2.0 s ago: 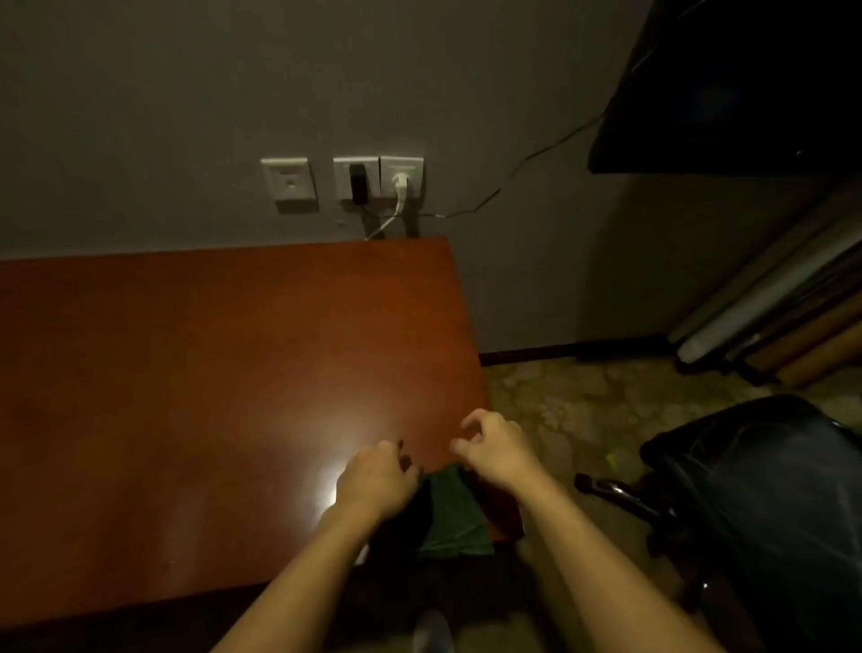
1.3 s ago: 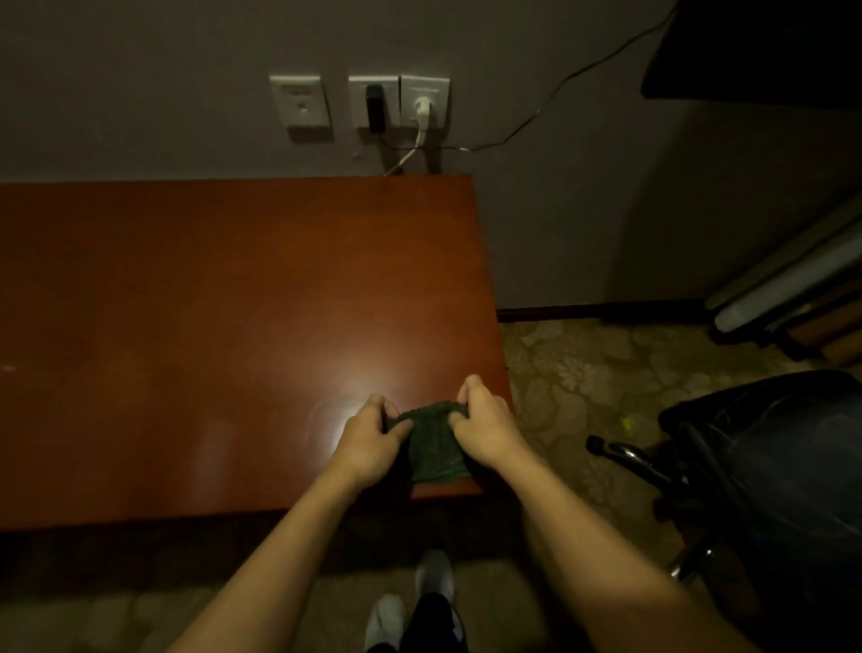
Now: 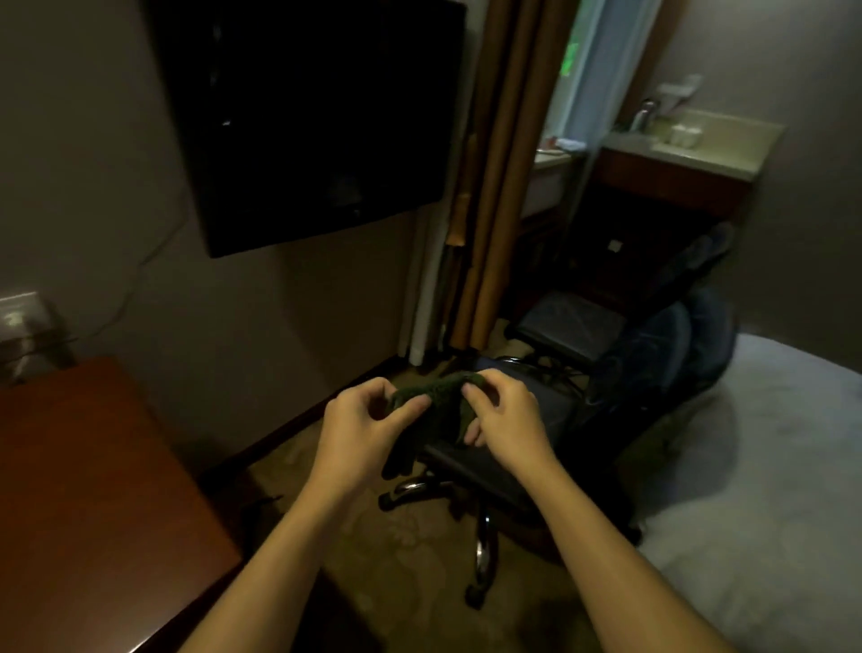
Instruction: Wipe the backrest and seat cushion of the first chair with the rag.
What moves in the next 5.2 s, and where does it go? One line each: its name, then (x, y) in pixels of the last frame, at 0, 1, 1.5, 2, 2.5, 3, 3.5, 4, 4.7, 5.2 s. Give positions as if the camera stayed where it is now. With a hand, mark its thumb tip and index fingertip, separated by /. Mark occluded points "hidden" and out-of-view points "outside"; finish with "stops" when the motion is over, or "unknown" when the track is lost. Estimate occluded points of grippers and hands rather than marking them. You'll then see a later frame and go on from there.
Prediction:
dark green rag: (434, 415) (742, 380) (733, 371) (747, 373) (755, 383) (773, 387) (747, 405) (705, 430) (740, 410) (740, 403)
left hand: (425, 399)/(402, 419) (742, 388)/(729, 384) (736, 376)/(727, 371) (719, 381)/(716, 376) (730, 388)/(723, 391) (730, 386)/(724, 391) (707, 390)/(706, 406) (660, 427)/(664, 433) (707, 393)/(701, 395) (703, 386)/(701, 390)
right hand: (466, 385)/(459, 387) (757, 374)/(759, 380) (747, 366)/(747, 371) (743, 363)/(734, 362) (726, 376)/(738, 363) (742, 374)/(738, 368) (714, 375)/(711, 368) (678, 406)/(671, 400) (712, 383)/(708, 373) (716, 377)/(719, 362)

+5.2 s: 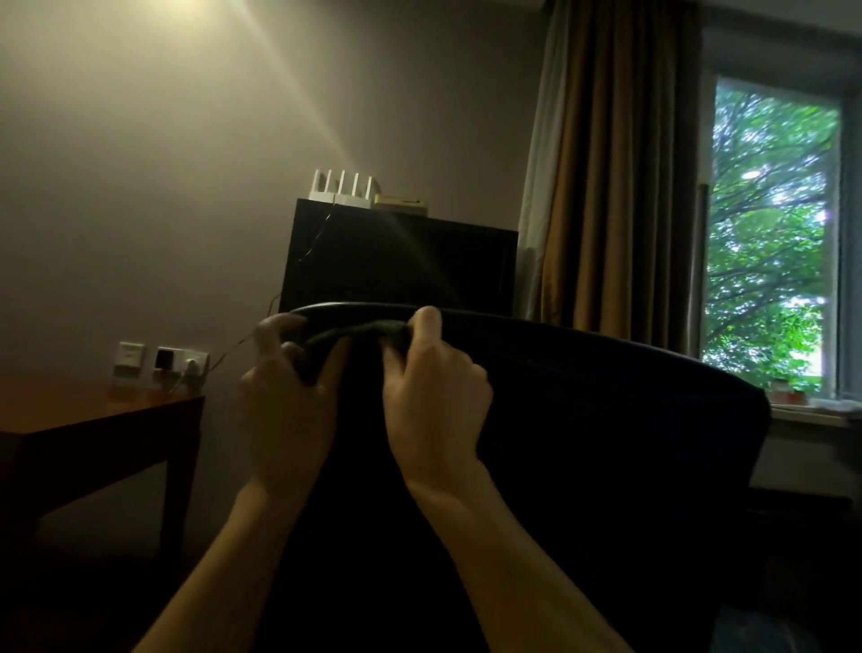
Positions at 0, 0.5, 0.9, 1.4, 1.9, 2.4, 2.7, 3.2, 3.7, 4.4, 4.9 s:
dark green rag: (360, 355) (393, 352) (513, 367) (660, 362) (751, 421) (539, 376) (377, 363) (286, 428) outside outside (257, 533)
left hand: (347, 341)/(305, 317) (367, 329)/(341, 332) (491, 349)/(468, 350) (652, 358)/(622, 329) (719, 405)/(712, 390) (507, 361)/(503, 360) (345, 352)/(333, 341) (281, 423)/(250, 417) outside outside (242, 512)/(224, 520)
right hand: (379, 335)/(402, 318) (418, 340)/(439, 322) (538, 358)/(555, 346) (669, 352)/(701, 355) (768, 404)/(789, 421) (569, 364)/(590, 360) (409, 358)/(429, 346) (298, 407)/(342, 402) (270, 647)/(292, 641) outside (283, 518)/(309, 516)

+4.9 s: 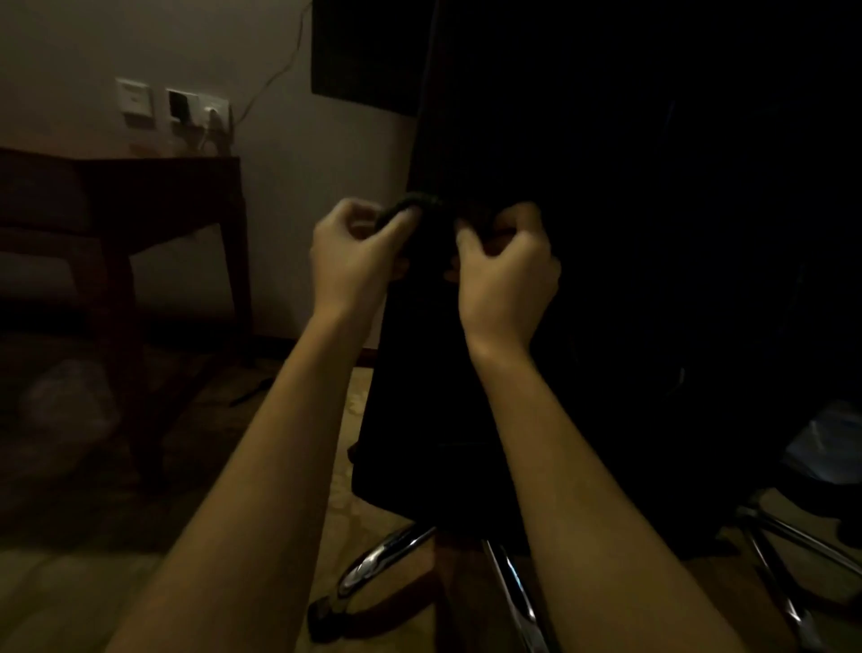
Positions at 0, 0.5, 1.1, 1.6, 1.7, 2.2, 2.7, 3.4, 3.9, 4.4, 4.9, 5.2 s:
dark green rag: (434, 236) (390, 461) (482, 529) (670, 558) (697, 557) (729, 506) (688, 537) (644, 534) (603, 532) (600, 480) (556, 438) (508, 517)
left hand: (411, 213)/(395, 219) (375, 447)/(367, 447) (463, 517)/(452, 507) (647, 537)/(630, 528) (671, 532)/(647, 525) (703, 479)/(699, 478) (663, 516)/(652, 513) (620, 516)/(613, 509) (573, 513)/(575, 502) (573, 462)/(563, 457) (525, 416)/(516, 410) (489, 499)/(480, 488)
right hand: (468, 219)/(492, 221) (414, 462)/(428, 448) (507, 518)/(520, 511) (690, 526)/(689, 531) (719, 537)/(724, 539) (749, 485)/(735, 479) (708, 509)/(719, 512) (670, 507)/(669, 508) (624, 507)/(630, 504) (613, 464)/(625, 462) (581, 418)/(597, 421) (524, 506)/(535, 511)

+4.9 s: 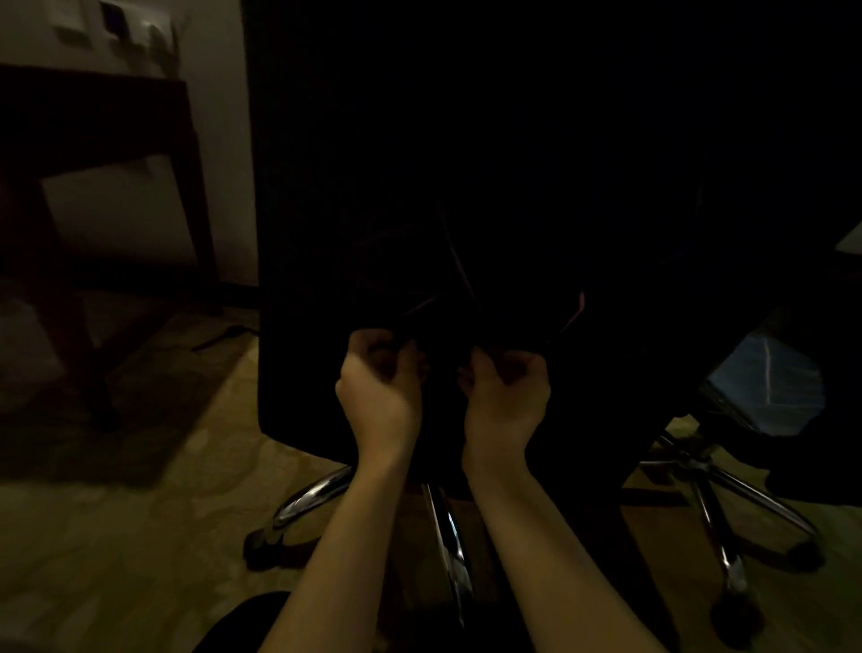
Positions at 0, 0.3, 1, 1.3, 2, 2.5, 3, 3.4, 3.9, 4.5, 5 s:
dark green rag: (443, 368) (404, 451) (356, 441) (359, 427) (365, 362) outside (352, 14) outside (332, 280) outside (492, 37)
left hand: (409, 344)/(397, 335) (384, 432)/(373, 420) (327, 428)/(306, 422) (327, 410)/(341, 412) (329, 342)/(334, 367) outside (295, 8)/(305, 43) outside (295, 272)/(296, 291) outside (429, 23)/(441, 57)
right hand: (477, 349)/(493, 352) (427, 442)/(437, 446) (379, 441)/(383, 432) (381, 419)/(388, 408) (403, 340)/(410, 338) outside (418, 4)/(418, 15) outside (373, 270)/(380, 274) outside/(519, 8) (563, 30)/(555, 40)

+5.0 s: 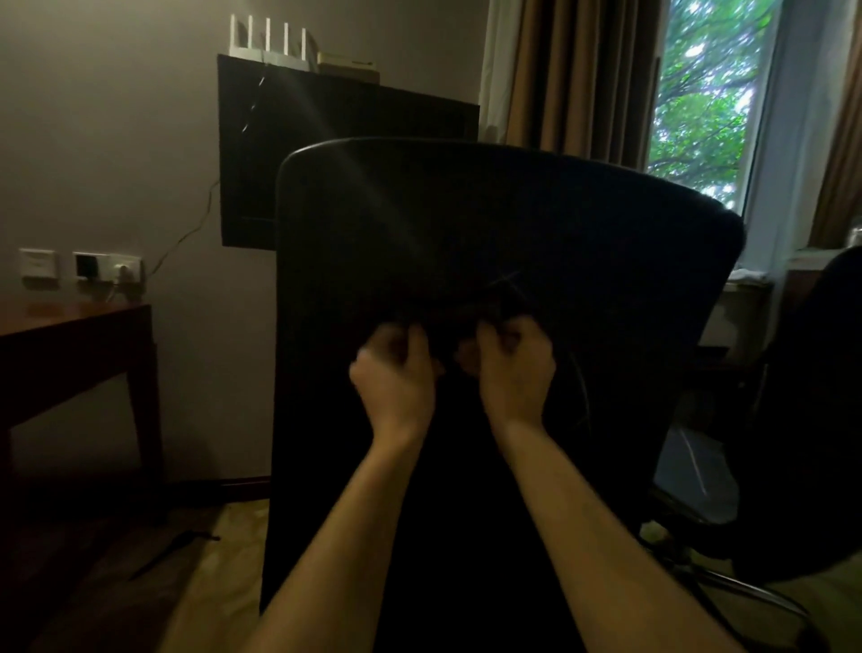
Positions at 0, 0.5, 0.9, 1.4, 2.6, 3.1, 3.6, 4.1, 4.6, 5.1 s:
dark green rag: (450, 330) (440, 504) (478, 367) (513, 370) (502, 538) (536, 422) (557, 394) (695, 215) (662, 333) (609, 407)
left hand: (411, 325)/(422, 343) (410, 502)/(410, 508) (441, 359)/(457, 377) (480, 359)/(491, 381) (471, 537)/(475, 546) (520, 427)/(505, 434) (535, 398)/(533, 406) (674, 217)/(687, 232) (637, 325)/(630, 336) (585, 404)/(585, 417)
right hand: (488, 321)/(487, 331) (466, 491)/(465, 494) (508, 362)/(506, 368) (541, 367)/(541, 376) (526, 518)/(525, 522) (564, 421)/(561, 427) (584, 388)/(585, 397) (728, 214)/(728, 223) (676, 342)/(682, 356) (626, 406)/(633, 414)

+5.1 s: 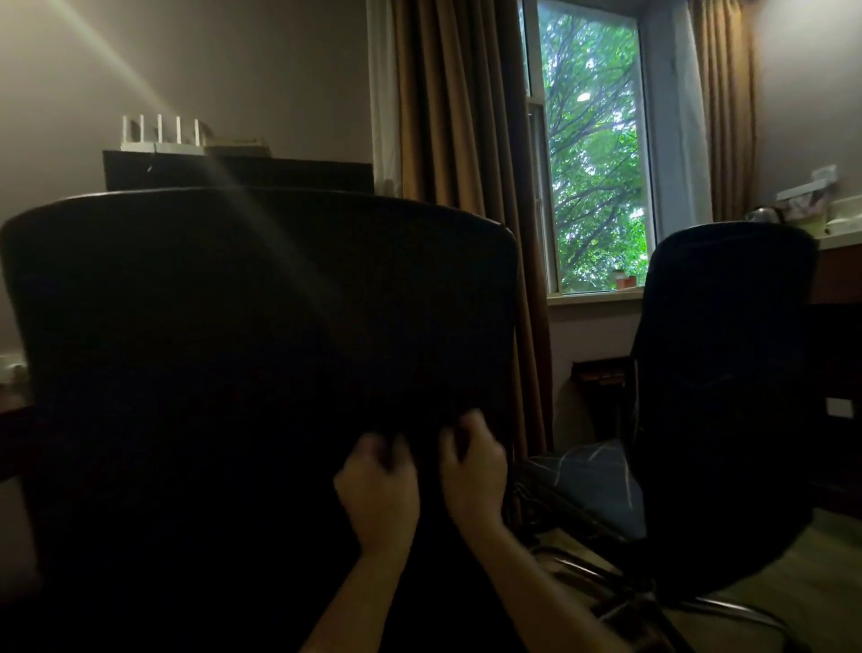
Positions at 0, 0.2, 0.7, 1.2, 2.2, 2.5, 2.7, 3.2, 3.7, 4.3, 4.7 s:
dark green rag: (423, 429) (441, 319) (494, 447) (462, 478) (392, 438) (377, 644) (384, 566) (449, 619) (474, 597) (377, 311) (378, 400)
left hand: (392, 431)/(396, 445) (416, 324)/(414, 341) (472, 447)/(472, 455) (447, 482)/(443, 501) (367, 446)/(366, 467) outside/(352, 648) (356, 570)/(360, 580) (427, 631)/(418, 624) (445, 592)/(446, 598) (345, 311)/(349, 330) (352, 408)/(352, 433)
right hand: (446, 426)/(448, 433) (466, 324)/(469, 329) (511, 444)/(507, 451) (478, 478)/(480, 485) (420, 436)/(427, 448) (396, 625)/(408, 612) (409, 553)/(411, 554) (464, 606)/(467, 600) (492, 587)/(486, 586) (407, 311)/(406, 313) (407, 391)/(407, 398)

